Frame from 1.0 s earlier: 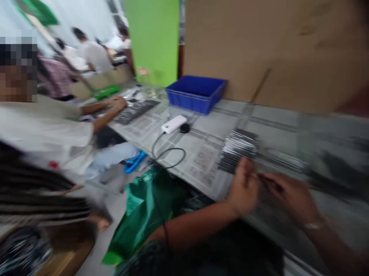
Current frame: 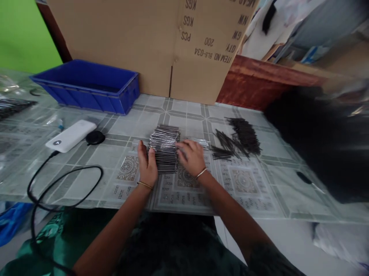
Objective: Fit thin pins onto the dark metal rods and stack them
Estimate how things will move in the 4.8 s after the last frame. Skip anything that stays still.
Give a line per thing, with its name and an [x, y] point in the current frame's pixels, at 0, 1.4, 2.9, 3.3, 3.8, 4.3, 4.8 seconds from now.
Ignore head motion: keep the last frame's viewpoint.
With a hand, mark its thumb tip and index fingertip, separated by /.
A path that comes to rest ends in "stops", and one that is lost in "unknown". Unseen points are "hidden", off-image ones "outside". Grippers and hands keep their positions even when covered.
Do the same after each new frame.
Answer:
thin silver pin: hidden [218, 176] [213, 169] stops
left hand: [152, 150]/[142, 141] [208, 183]/[207, 179] [205, 173]/[205, 171] [205, 173]/[205, 171] [205, 173]/[205, 172] [208, 167]/[207, 166] [208, 169]/[209, 164]
right hand: [178, 151]/[175, 144] [219, 160]/[217, 158] [227, 168]/[223, 165] [225, 171]/[221, 169] [226, 171]/[221, 169] [226, 171]/[220, 168] [222, 171]/[218, 168]

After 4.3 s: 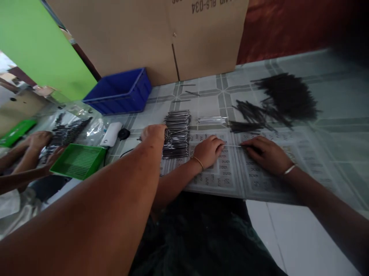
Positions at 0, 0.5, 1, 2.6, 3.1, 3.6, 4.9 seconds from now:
thin silver pin: [232, 146] [231, 147] [228, 143] [228, 171] [228, 160] [226, 159] [229, 163]
dark metal rod: [251, 147] [248, 147] [248, 145] hidden [261, 155] [251, 158] [256, 161]
pair of dark rods with pins fitted: [159, 171] [159, 171] [171, 165] hidden hidden hidden hidden
left hand: [224, 144]/[225, 144] [222, 146]/[226, 141] [185, 186]/[173, 166] [220, 178]/[224, 168] [212, 162]/[212, 162] [211, 162]/[211, 162] [214, 165]/[213, 165]

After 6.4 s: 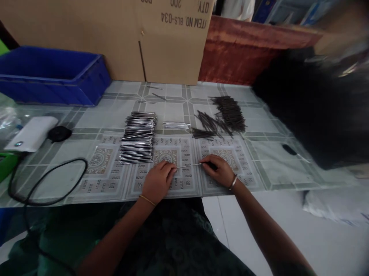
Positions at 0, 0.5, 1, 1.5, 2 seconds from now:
dark metal rod: [209, 163] [208, 166] [184, 174] [143, 179] hidden
left hand: [175, 170]/[176, 170] [175, 170]/[176, 169] [176, 182]/[181, 173] [132, 188]/[119, 167] [138, 180]/[119, 160]
right hand: [204, 165]/[200, 164] [203, 166]/[199, 165] [179, 180]/[179, 174] [137, 179]/[140, 175] [147, 182]/[151, 161]

